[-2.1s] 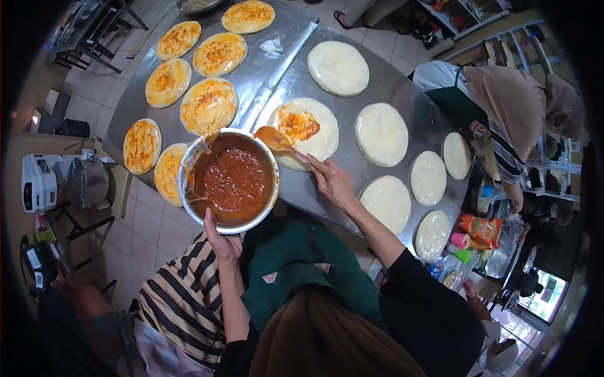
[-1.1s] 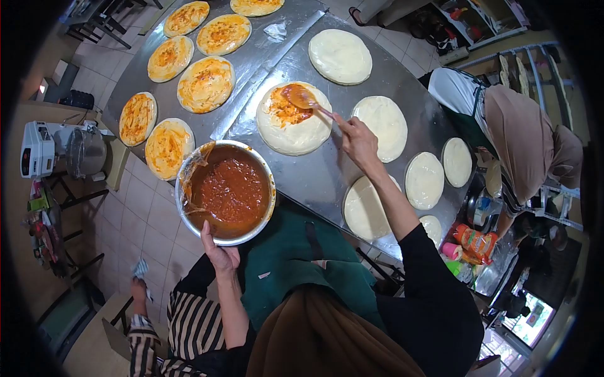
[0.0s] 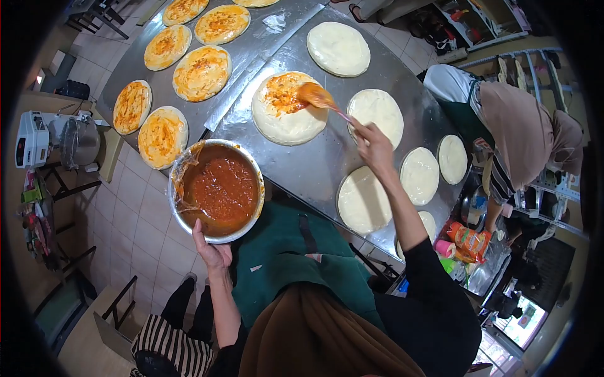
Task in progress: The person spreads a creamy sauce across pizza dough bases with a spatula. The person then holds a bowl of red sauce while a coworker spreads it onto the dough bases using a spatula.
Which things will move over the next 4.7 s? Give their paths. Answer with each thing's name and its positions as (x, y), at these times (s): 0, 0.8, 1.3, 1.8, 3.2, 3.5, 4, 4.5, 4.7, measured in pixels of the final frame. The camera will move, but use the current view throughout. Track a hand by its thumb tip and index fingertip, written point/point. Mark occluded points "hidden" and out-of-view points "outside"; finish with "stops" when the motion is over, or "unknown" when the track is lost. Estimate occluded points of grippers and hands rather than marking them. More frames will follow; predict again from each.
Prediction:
metal bowl of red sauce: (216, 190) (217, 194) (218, 196) (218, 198) hidden (210, 204) (205, 206) stops
sauce-coated spatula with pink handle: (332, 107) (348, 113) (337, 145) (340, 145) (297, 158) (278, 155) (282, 121) (270, 113) (271, 116)
right hand: (361, 141)/(354, 126) (367, 147)/(364, 133) (355, 171)/(354, 157) (359, 167)/(355, 154) (323, 178)/(321, 165) (310, 167)/(305, 155) (307, 146)/(301, 134) (307, 125)/(297, 115) (310, 123)/(297, 114)

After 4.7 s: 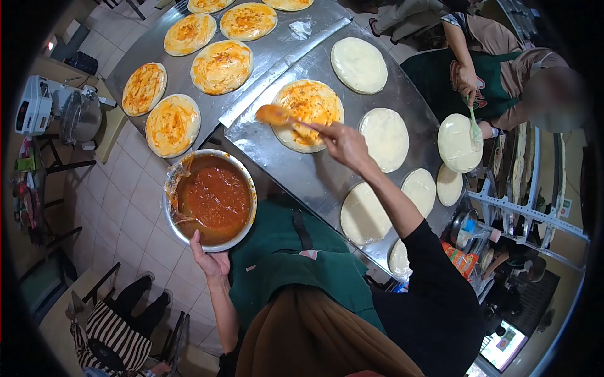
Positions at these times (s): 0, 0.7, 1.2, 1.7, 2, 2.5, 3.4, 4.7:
metal bowl of red sauce: (210, 201) (244, 173) (236, 184) (222, 199) (224, 200) (221, 200) (217, 204) (223, 202)
sauce-coated spatula with pink handle: (292, 121) (269, 175) (316, 130) (307, 134) (333, 131) (315, 122) (342, 130) (374, 137)
left hand: (195, 233)/(198, 218) (222, 201)/(224, 187) (214, 209)/(221, 197) (205, 225)/(211, 213) (206, 226)/(213, 213) (204, 227)/(210, 214) (200, 231)/(204, 219) (207, 231)/(209, 217)
right hand: (329, 134)/(318, 123) (313, 185)/(300, 173) (350, 158)/(343, 147) (349, 159)/(339, 145) (365, 161)/(356, 147) (353, 148)/(347, 135) (367, 150)/(363, 137) (393, 161)/(389, 148)

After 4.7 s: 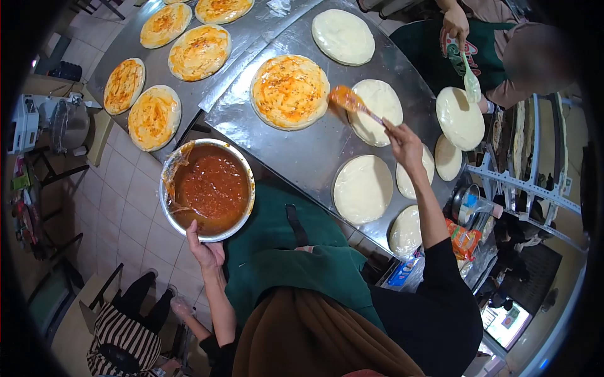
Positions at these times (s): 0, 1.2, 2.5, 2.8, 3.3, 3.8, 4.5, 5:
metal bowl of red sauce: (207, 190) (210, 192) (204, 194) (202, 195) (201, 192) (205, 189) (268, 152) (290, 117)
sauce-coated spatula with pink handle: (363, 109) (360, 102) (339, 76) (345, 75) (296, 86) (348, 134) (297, 186) (323, 148)
left hand: (192, 222)/(194, 207) (195, 223)/(197, 208) (192, 227)/(192, 211) (190, 228)/(191, 213) (188, 226)/(190, 211) (192, 222)/(193, 207) (242, 179)/(231, 157) (251, 126)/(262, 116)
right hand: (386, 134)/(381, 120) (381, 134)/(379, 120) (362, 108)/(358, 93) (364, 97)/(359, 86) (330, 119)/(316, 105) (371, 157)/(369, 145) (358, 193)/(340, 182) (360, 178)/(346, 177)

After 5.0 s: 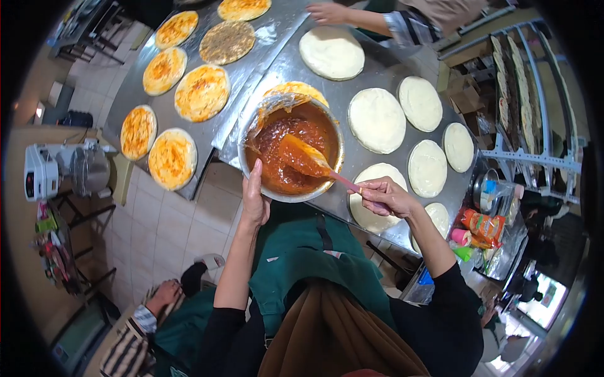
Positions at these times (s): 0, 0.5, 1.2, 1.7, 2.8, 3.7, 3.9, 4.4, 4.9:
metal bowl of red sauce: (291, 148) (286, 110) hidden hidden (287, 97) (296, 108) (293, 110) (285, 109) (282, 111)
sauce-coated spatula with pink handle: (326, 171) (361, 73) (327, 68) (340, 47) (378, 51) (376, 53) (383, 77) (385, 80) (386, 63)
left hand: (258, 163)/(267, 151) (253, 116)/(266, 115) unknown
right hand: (364, 192)/(352, 193) (377, 103)/(367, 101) (345, 88)/(346, 79) (342, 71)/(343, 60) (386, 69)/(386, 63) (390, 75)/(388, 68) (398, 93)/(395, 83) (399, 98)/(395, 86) (400, 90)/(398, 78)

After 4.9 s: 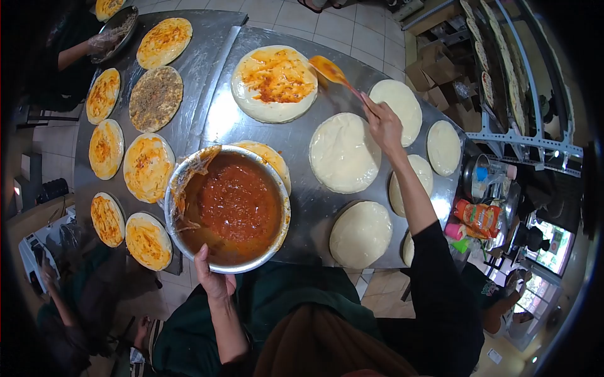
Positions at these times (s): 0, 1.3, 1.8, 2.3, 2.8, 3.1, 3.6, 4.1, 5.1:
metal bowl of red sauce: (227, 209) (223, 212) (221, 214) (209, 219) (201, 220) (197, 220) (188, 220) (180, 214) (173, 196)
sauce-coated spatula with pink handle: (346, 84) (314, 148) (331, 123) (318, 135) (312, 103) (284, 114) (254, 111) (275, 70) (316, 58)
left hand: (202, 248)/(206, 226) (197, 251)/(200, 229) (196, 253)/(199, 232) (186, 260)/(188, 237) (180, 260)/(183, 239) (177, 261)/(180, 239) (170, 261)/(174, 239) (160, 254)/(165, 231) (145, 233)/(153, 212)
right hand: (368, 116)/(364, 101) (345, 166)/(342, 153) (342, 161)/(343, 147) (342, 156)/(337, 140) (334, 139)/(330, 124) (306, 142)/(300, 127) (289, 123)/(284, 109) (293, 95)/(288, 83) (328, 81)/(326, 69)

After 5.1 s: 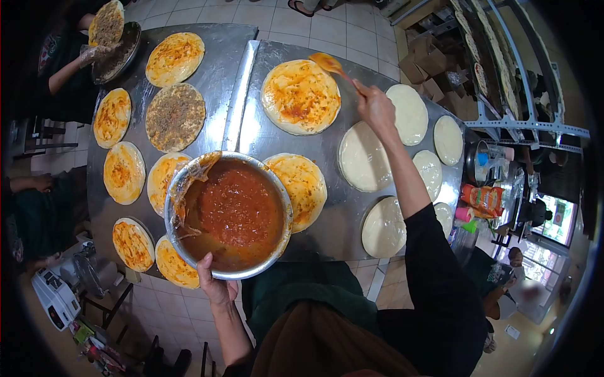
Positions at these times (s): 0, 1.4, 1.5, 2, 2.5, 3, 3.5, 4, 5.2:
metal bowl of red sauce: (228, 215) (285, 224) (290, 225) (309, 239) (302, 248) (292, 238) (280, 228) (273, 228) (296, 233)
sauce-coated spatula with pink handle: (343, 74) (373, 123) (379, 114) (366, 130) (364, 129) (369, 119) (371, 98) (344, 78) (369, 119)
left hand: (206, 256)/(206, 233) (268, 268)/(262, 243) (273, 269)/(268, 245) (296, 281)/(289, 257) (292, 289)/(285, 267) (279, 279)/(273, 259) (265, 272)/(261, 248) (260, 272)/(256, 248) (285, 277)/(277, 254)
right hand: (355, 95)/(352, 84) (396, 138)/(391, 128) (398, 138)/(393, 127) (385, 152)/(381, 141) (388, 146)/(377, 132) (393, 140)/(384, 125) (396, 120)/(385, 105) (373, 103)/(363, 88) (390, 143)/(385, 131)

